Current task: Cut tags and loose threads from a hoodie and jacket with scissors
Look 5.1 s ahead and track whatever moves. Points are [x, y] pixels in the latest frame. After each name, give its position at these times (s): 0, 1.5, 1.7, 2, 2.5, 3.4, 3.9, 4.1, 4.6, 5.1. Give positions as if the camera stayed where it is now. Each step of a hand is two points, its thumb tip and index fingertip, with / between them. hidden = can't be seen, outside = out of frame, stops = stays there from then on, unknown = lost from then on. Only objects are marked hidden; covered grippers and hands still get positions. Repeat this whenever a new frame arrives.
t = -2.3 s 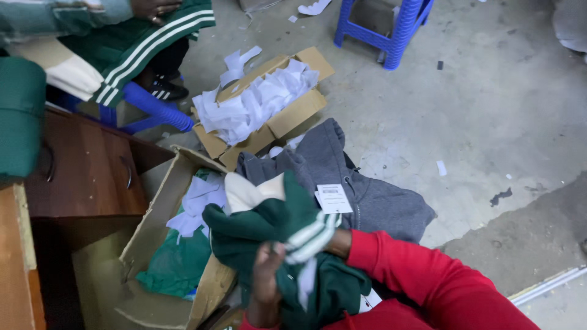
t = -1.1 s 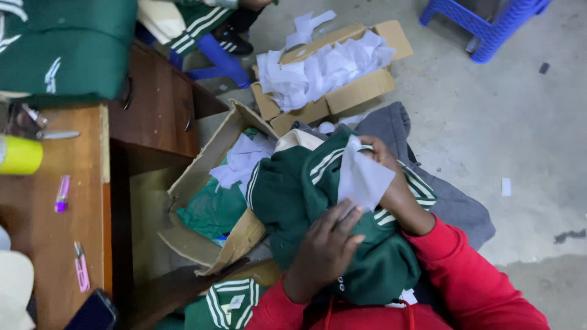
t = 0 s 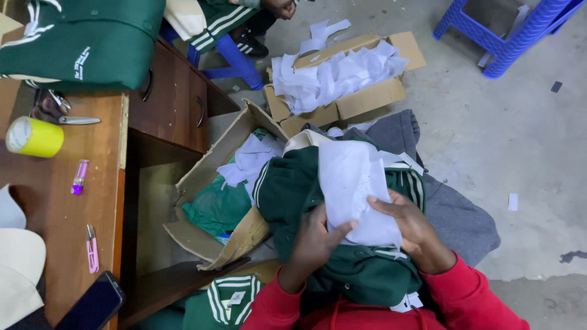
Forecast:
green varsity jacket with cream sleeves: [321, 225] [319, 207] [338, 225] [334, 220] [335, 216] [321, 207] [311, 151] [310, 148] [331, 194] [340, 221]
large white backing sheet: [356, 192] [384, 250] [347, 202] [362, 198] [368, 199] [372, 164] [335, 67] [330, 51] hidden hidden
left hand: [355, 230]/[346, 218] [380, 266]/[388, 248] [332, 192]/[334, 191] [359, 205]/[341, 189] [365, 208]/[354, 209] [349, 185]/[339, 154] [331, 142]/[335, 142] [328, 142]/[332, 142] [348, 175]/[345, 168] [307, 168]/[310, 163]
right hand: [370, 205]/[360, 195] [379, 253]/[370, 243] [352, 205]/[351, 204] [358, 200]/[355, 201] [363, 201]/[365, 210] [371, 174]/[364, 171] [335, 63]/[343, 62] [330, 58]/[344, 69] [380, 163]/[376, 173] [360, 226]/[370, 245]

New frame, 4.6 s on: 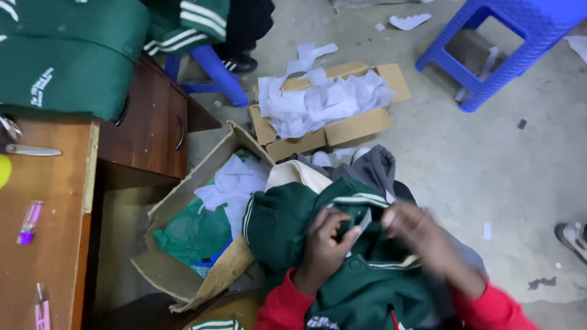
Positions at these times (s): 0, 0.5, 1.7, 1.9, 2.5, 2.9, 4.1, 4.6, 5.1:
green varsity jacket with cream sleeves: [335, 252] [337, 270] [333, 257] [334, 251] [332, 248] [330, 256] [338, 259] stops
large black-handled scissors: [14, 148] [14, 148] [14, 148] [14, 148] [14, 148] [51, 177] [312, 281] [304, 308] [290, 304]
small white backing scrap: hidden hidden [345, 253] [346, 270] [350, 250] [348, 253] [368, 232] stops
left hand: [353, 231]/[350, 223] [307, 219]/[310, 211] [343, 270]/[349, 269] [338, 285]/[342, 276] [86, 148]/[48, 151] [73, 224]/[76, 207] [304, 300]/[307, 299] outside outside
right hand: [389, 222]/[382, 229] [364, 284]/[373, 305] [348, 272]/[354, 262] [341, 268]/[345, 267] [339, 253]/[344, 266] [337, 256]/[348, 269] [368, 237]/[362, 246] [367, 237]/[360, 248] [363, 236]/[354, 238]

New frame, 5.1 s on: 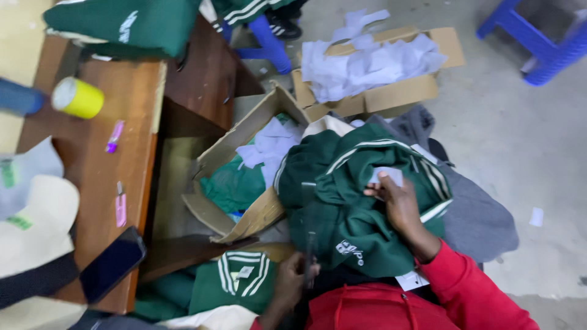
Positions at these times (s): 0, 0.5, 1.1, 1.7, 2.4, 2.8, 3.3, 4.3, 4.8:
green varsity jacket with cream sleeves: [358, 202] [359, 203] [358, 199] [356, 199] [358, 204] [355, 200] [362, 188] [356, 204] [354, 205]
large black-handled scissors: [310, 240] [332, 234] [327, 232] [343, 209] [347, 200] [347, 189] [338, 174] [327, 201] [335, 205]
small white backing scrap: [387, 176] [390, 187] [387, 190] [377, 204] [396, 203] [398, 195] [387, 79] [377, 98] [377, 98]
small white backing scrap: hidden hidden hidden hidden [370, 199] [372, 200] [377, 202] [368, 186] [362, 178]
left hand: [319, 273]/[316, 266] [321, 271]/[314, 264] [304, 275]/[298, 271] [326, 255]/[321, 243] [346, 239]/[344, 230] [356, 228]/[350, 217] [359, 223]/[358, 214] [356, 239]/[351, 229] [365, 237]/[364, 230]
right hand: [384, 178]/[376, 183] [392, 190]/[379, 204] [390, 189]/[378, 195] [371, 204]/[358, 212] [394, 202]/[397, 212] [392, 183]/[388, 204] [379, 66]/[383, 65] [377, 210]/[371, 206] [361, 175]/[355, 183]

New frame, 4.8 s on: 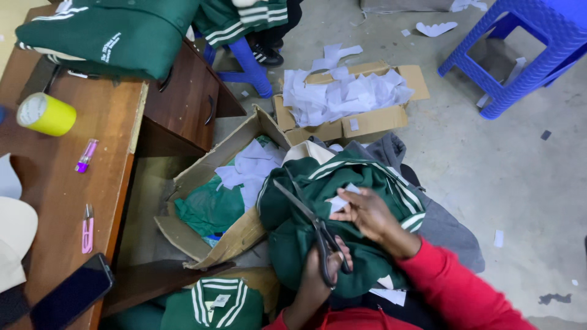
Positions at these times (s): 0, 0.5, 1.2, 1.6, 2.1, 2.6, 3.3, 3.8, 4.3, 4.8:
green varsity jacket with cream sleeves: [335, 225] [339, 219] [342, 218] [338, 213] [179, 200] [215, 219] stops
gray zip hoodie: [431, 215] [431, 215] [431, 215] [431, 215] [431, 215] [431, 215] [431, 215] [369, 196] [377, 209] [367, 206]
large black-handled scissors: [318, 225] [324, 271] [315, 241] [337, 199] [102, 235] [227, 186] [267, 188] [371, 213] [283, 209] [333, 210]
small white backing scrap: [343, 198] [346, 197] [343, 217] [380, 202] [421, 200] [392, 175] hidden hidden hidden hidden
left hand: [346, 257]/[345, 250] [318, 313]/[310, 308] [321, 263]/[312, 262] [337, 226]/[314, 209] [135, 226]/[103, 247] [233, 211]/[216, 203] [288, 211]/[278, 206] [386, 247]/[366, 225] [330, 243]/[311, 240] [355, 267]/[351, 241]
right hand: [342, 195]/[336, 203] [351, 192]/[349, 215] [349, 212]/[331, 213] [392, 199]/[372, 205] [434, 198]/[420, 213] [391, 168]/[390, 182] [374, 112]/[385, 125] [387, 196]/[389, 199] [355, 259]/[372, 276] [346, 241]/[347, 245]

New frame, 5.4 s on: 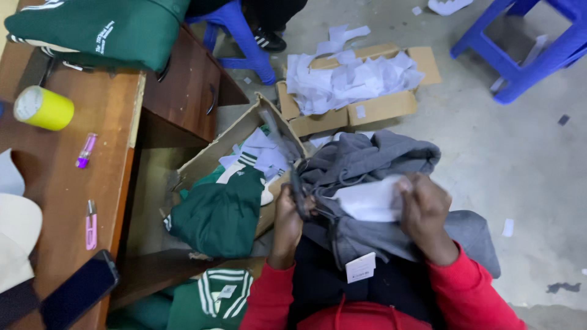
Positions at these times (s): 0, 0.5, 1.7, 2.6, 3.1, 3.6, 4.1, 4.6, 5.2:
gray zip hoodie: [367, 188] [365, 185] [369, 185] [368, 192] [365, 187] [359, 187] [359, 186] [358, 185] [356, 182]
large black-handled scissors: [292, 170] [364, 193] [417, 280] [324, 308] [339, 279] [340, 273] [350, 260] [356, 248] [360, 242]
left hand: [314, 201]/[302, 195] [368, 227]/[358, 210] [379, 275]/[383, 273] outside outside/[313, 323] [327, 316]/[318, 308] [341, 297]/[335, 295] [350, 284]/[352, 285] [358, 272]/[354, 274]
right hand: [394, 189]/[398, 197] [397, 161]/[397, 166] [386, 227]/[387, 245] [383, 252]/[376, 248] [370, 256]/[360, 241] [366, 260]/[359, 254] [364, 265]/[361, 262] [369, 269]/[365, 271] [365, 268]/[359, 257]

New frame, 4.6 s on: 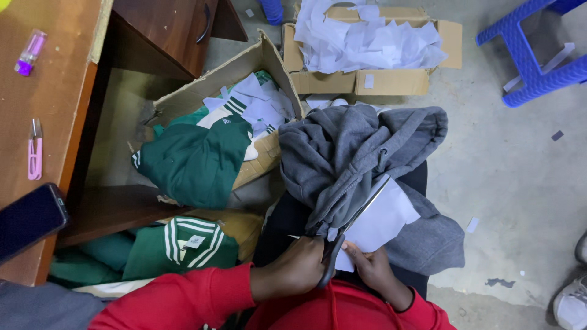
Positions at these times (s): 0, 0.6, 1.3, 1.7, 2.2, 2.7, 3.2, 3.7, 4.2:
gray zip hoodie: [358, 165] [359, 162] [363, 155] [365, 153] [367, 155] [358, 154] [362, 155] [356, 161] [356, 161]
large black-handled scissors: [342, 231] [347, 226] [382, 185] [345, 168] [367, 178] [381, 183] [365, 181] [326, 218] [312, 222]
white backing offcut strip: hidden hidden [433, 220] [406, 227] [391, 217] [391, 215] [396, 215] [452, 198] [410, 141]
left hand: [329, 267]/[330, 267] [339, 256]/[334, 257] [361, 212]/[355, 199] [335, 197]/[330, 185] [345, 204]/[341, 189] [357, 211]/[352, 192] [350, 208]/[349, 194] [312, 252]/[311, 238] [292, 255]/[289, 237]
right hand: [347, 251]/[343, 251] [346, 251]/[341, 238] [414, 241]/[415, 227] [387, 240]/[380, 229] [362, 228]/[368, 214] [366, 229]/[371, 219] [373, 231]/[377, 218] [422, 218]/[414, 227] [407, 158]/[391, 165]

